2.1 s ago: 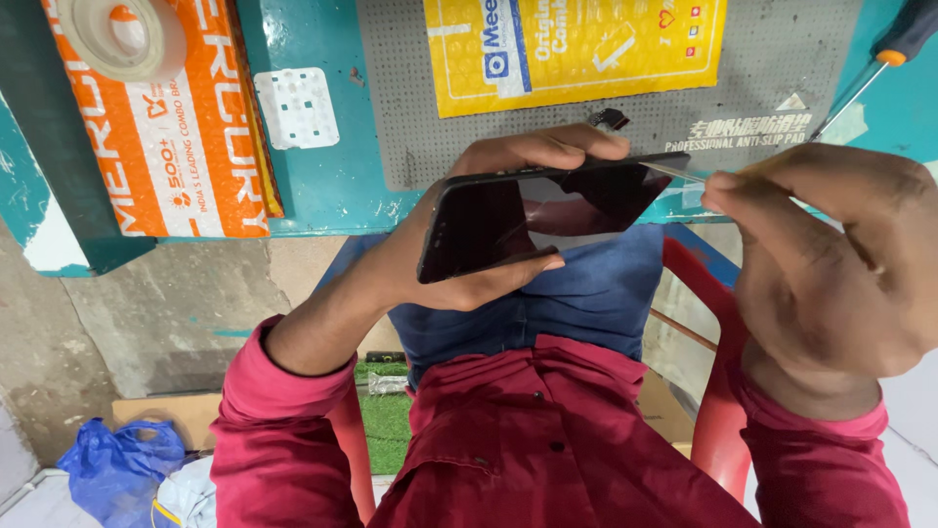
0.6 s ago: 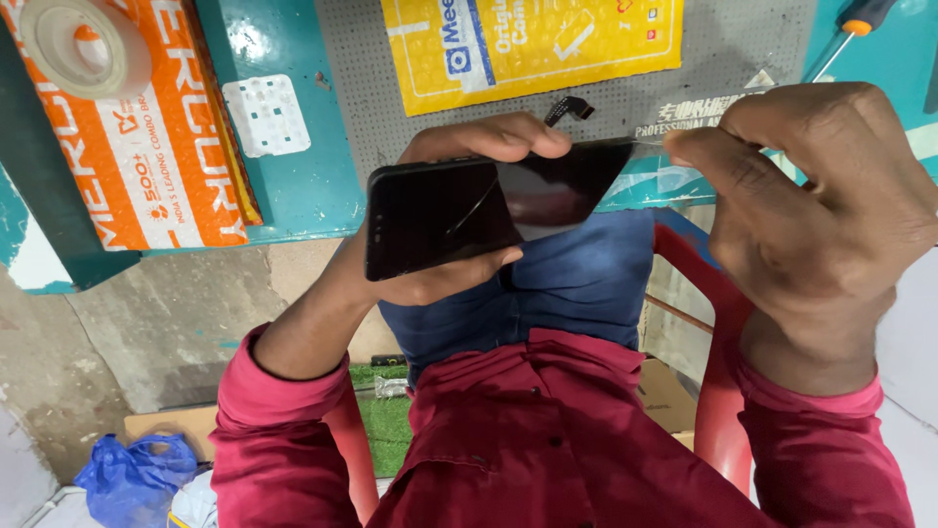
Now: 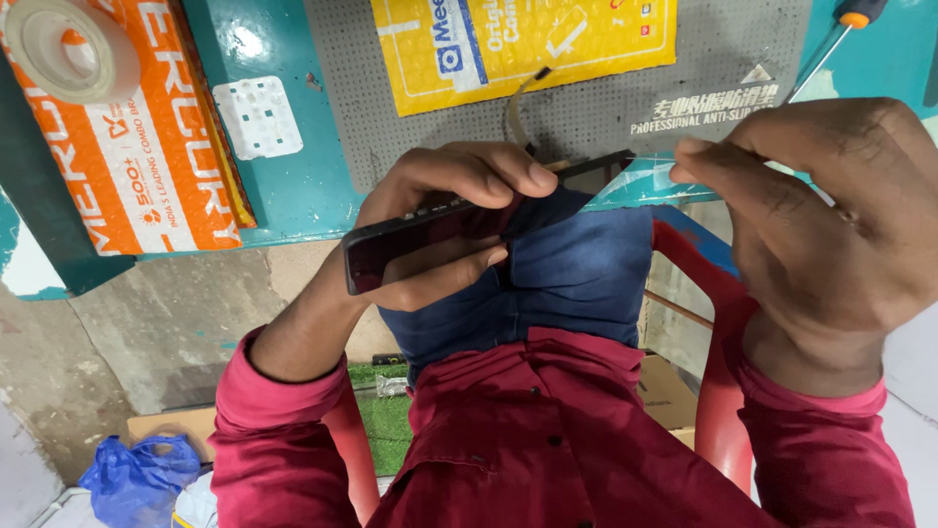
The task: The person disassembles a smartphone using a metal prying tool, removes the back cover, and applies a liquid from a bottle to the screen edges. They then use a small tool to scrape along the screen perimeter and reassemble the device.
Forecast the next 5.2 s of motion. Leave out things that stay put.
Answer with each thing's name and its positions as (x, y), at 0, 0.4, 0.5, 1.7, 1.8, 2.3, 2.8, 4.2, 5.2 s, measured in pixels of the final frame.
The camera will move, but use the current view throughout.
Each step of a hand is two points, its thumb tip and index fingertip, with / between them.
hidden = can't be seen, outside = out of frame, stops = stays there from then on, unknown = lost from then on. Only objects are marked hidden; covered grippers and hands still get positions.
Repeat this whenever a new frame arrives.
black smartphone screen: (484, 223) (484, 225) (487, 225) (504, 223) (505, 225) (506, 222) (512, 218) (510, 213) (471, 131)
thin metal blade: (657, 160) (654, 158) (653, 160) (617, 185) (611, 189) (593, 194) (562, 212) (631, 171) (748, 34)
left hand: (499, 250)/(492, 196) (492, 252)/(498, 199) (493, 251)/(501, 200) (502, 235)/(534, 211) (494, 240)/(534, 213) (492, 234)/(503, 183) (496, 237)/(494, 207) (510, 232)/(490, 201) (478, 224)/(474, 101)
right hand: (693, 163)/(694, 158) (697, 183)/(696, 158) (692, 181)/(694, 158) (657, 194)/(653, 177) (649, 195)/(651, 181) (641, 196)/(627, 200) (632, 216)/(599, 218) (685, 187)/(663, 169) (760, 51)/(775, 49)

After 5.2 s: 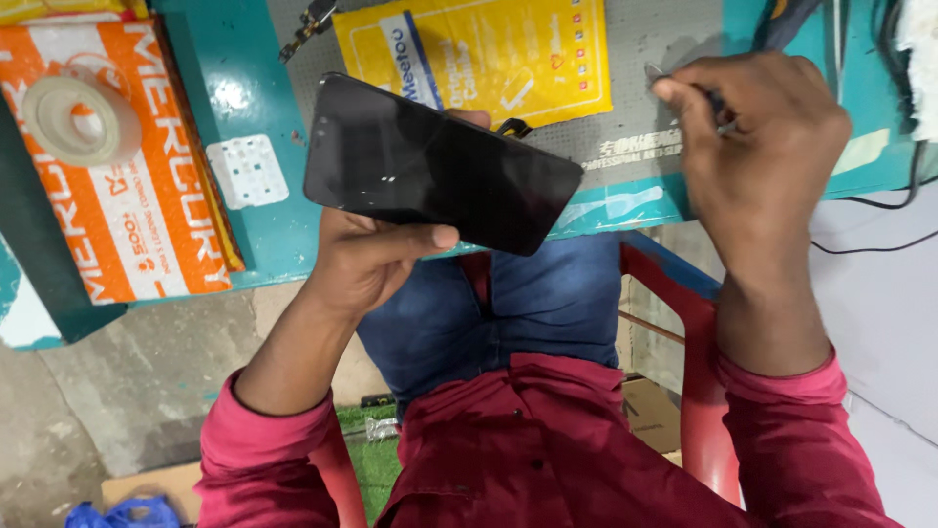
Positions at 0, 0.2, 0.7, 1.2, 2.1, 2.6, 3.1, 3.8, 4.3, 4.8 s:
black smartphone screen: (440, 164) (433, 152) (448, 155) (457, 172) (461, 185) (465, 195) (473, 200) stops
thin metal blade: (658, 78) (676, 88) (676, 88) (676, 88) hidden hidden hidden hidden hidden hidden
left hand: (450, 243)/(440, 139) (437, 234)/(427, 144) (449, 223)/(440, 149) (448, 214)/(451, 172) (466, 209)/(466, 168) (477, 212)/(478, 181) (488, 212)/(474, 222) (495, 218)/(501, 199) stops
right hand: (675, 90)/(685, 88) (743, 56)/(738, 44) outside (690, 34)/outside (671, 145)/(692, 110) (675, 156)/(677, 125) (674, 152)/(679, 114) (697, 136)/(674, 116) (691, 137)/(672, 115) (683, 136)/(665, 116)

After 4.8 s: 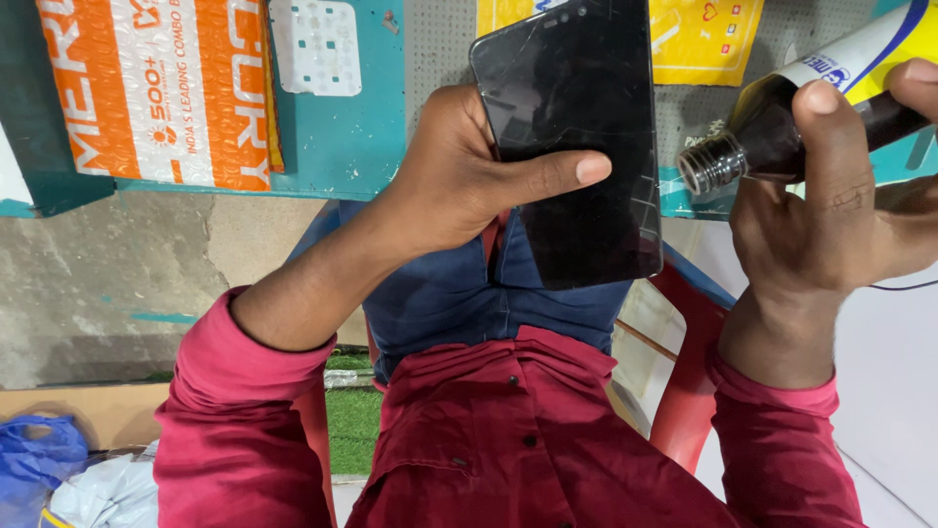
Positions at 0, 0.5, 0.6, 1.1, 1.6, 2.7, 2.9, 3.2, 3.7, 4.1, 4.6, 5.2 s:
black smartphone screen: (572, 141) (577, 148) (579, 153) (582, 154) (582, 156) (588, 178) (589, 182) (589, 178) (564, 144) (550, 126) stops
left hand: (594, 170)/(592, 156) (594, 185)/(590, 164) (593, 189)/(592, 164) (594, 190)/(588, 173) (594, 195)/(593, 169) (593, 215)/(580, 188) (593, 218)/(581, 190) (596, 215)/(588, 185) (583, 176)/(557, 179) (570, 148)/(556, 134) (566, 145)/(564, 107) (572, 158)/(569, 127)
right hand: (783, 128)/(814, 92) (786, 125)/(815, 91) (788, 124)/(817, 87) (774, 128)/(824, 97) (758, 130)/(811, 98) (759, 127)/(820, 87) (759, 125)/(816, 85) (769, 122)/(827, 75) (752, 135)/(814, 103) (753, 132)/(802, 107) (748, 132)/(783, 105) (748, 132)/(784, 101)

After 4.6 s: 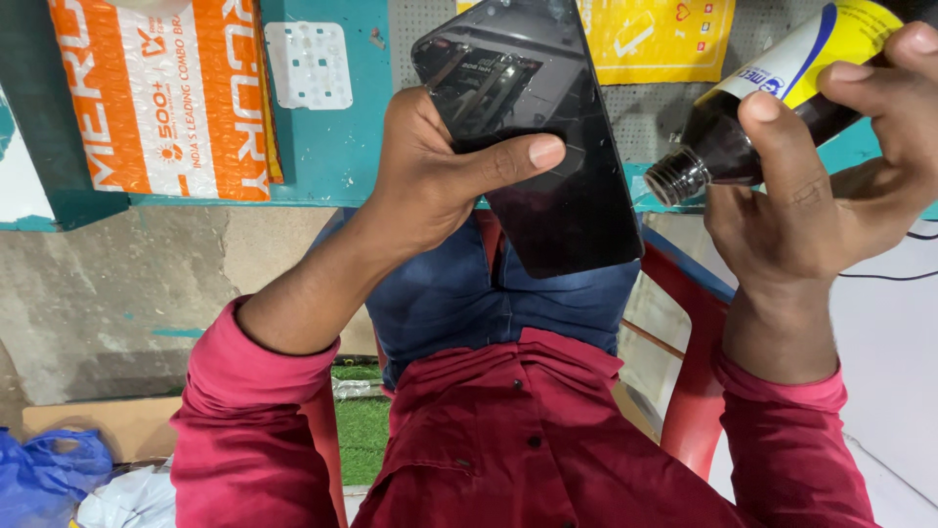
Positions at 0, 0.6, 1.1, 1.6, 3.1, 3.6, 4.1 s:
black smartphone screen: (533, 135) (538, 138) (545, 147) (546, 149) (544, 103) (548, 114) (544, 134)
left hand: (548, 152)/(545, 116) (555, 164)/(551, 135) (564, 177)/(554, 163) (563, 172)/(550, 166) (536, 112)/(529, 19) (544, 108)/(549, 18) (545, 130)/(552, 41)

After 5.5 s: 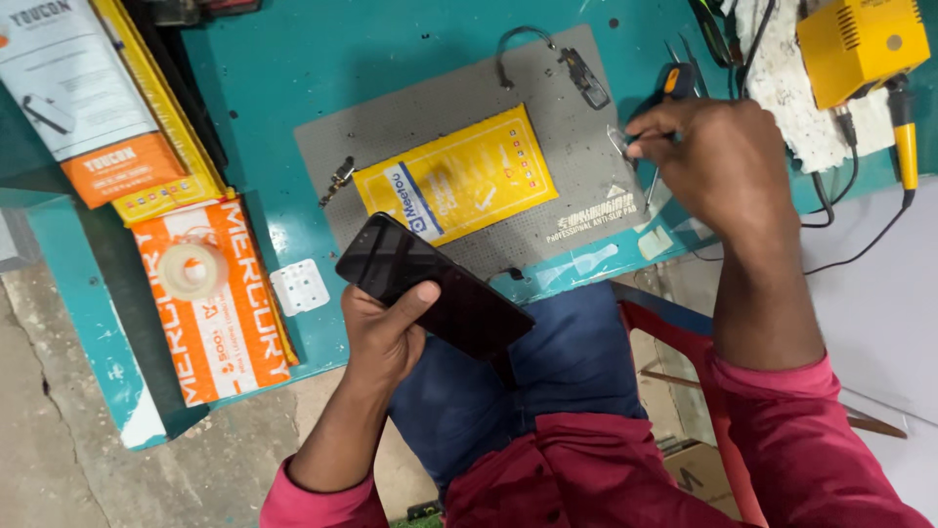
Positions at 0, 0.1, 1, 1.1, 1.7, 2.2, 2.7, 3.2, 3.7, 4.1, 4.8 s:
black smartphone screen: (434, 285) (431, 284) (433, 283) (436, 279) (436, 281) (433, 276) (436, 275) (430, 272) (423, 270) stops
thin metal blade: (621, 145) (621, 145) (621, 145) (619, 147) (615, 143) (583, 197) (591, 195) (587, 200) (626, 199) (557, 256) (549, 260)
right hand: (638, 141)/(635, 128) (635, 152)/(641, 136) (632, 171)/(648, 159) (634, 168)/(646, 155) (629, 174)/(637, 161) (608, 196)/(598, 182) (599, 210)/(594, 192) (581, 211)/(578, 190) (577, 216)/(582, 205) (544, 256)/(546, 241) (533, 261)/(535, 248)

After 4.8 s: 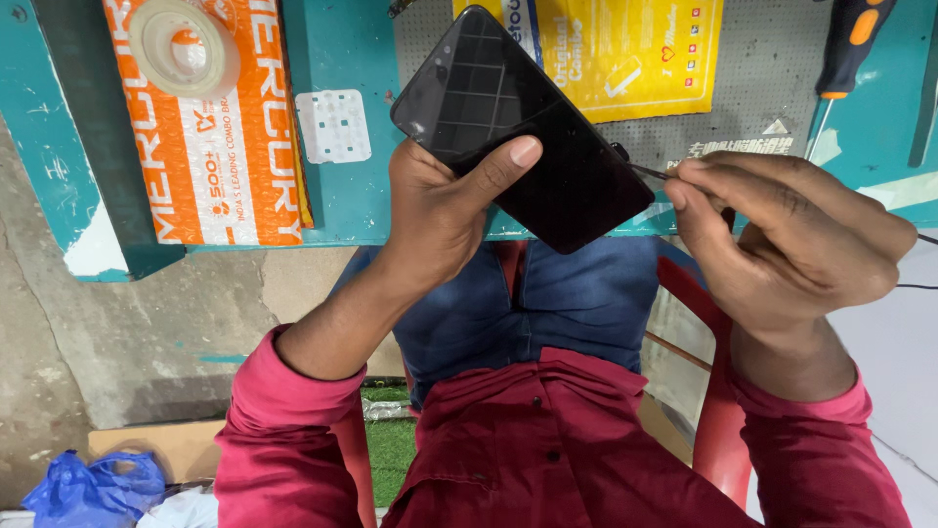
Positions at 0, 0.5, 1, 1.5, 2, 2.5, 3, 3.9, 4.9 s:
thin metal blade: (654, 173) (653, 172) (650, 174) (636, 173) (636, 170) (640, 169) (627, 170) (651, 179) (656, 197)
left hand: (526, 153)/(530, 126) (529, 153)/(528, 135) (526, 154)/(527, 137) (536, 163)/(537, 140) (537, 164)/(543, 140) (539, 161)/(543, 136) (551, 181)/(554, 161) (535, 167)/(538, 146) (540, 172)/(535, 150)
right hand: (678, 176)/(698, 161) (675, 176)/(698, 164) (670, 172)/(692, 165) (652, 174)/(677, 174) (652, 171)/(675, 158) (664, 173)/(676, 166) (646, 175)/(658, 177) (676, 190)/(679, 176) (674, 206)/(683, 203)

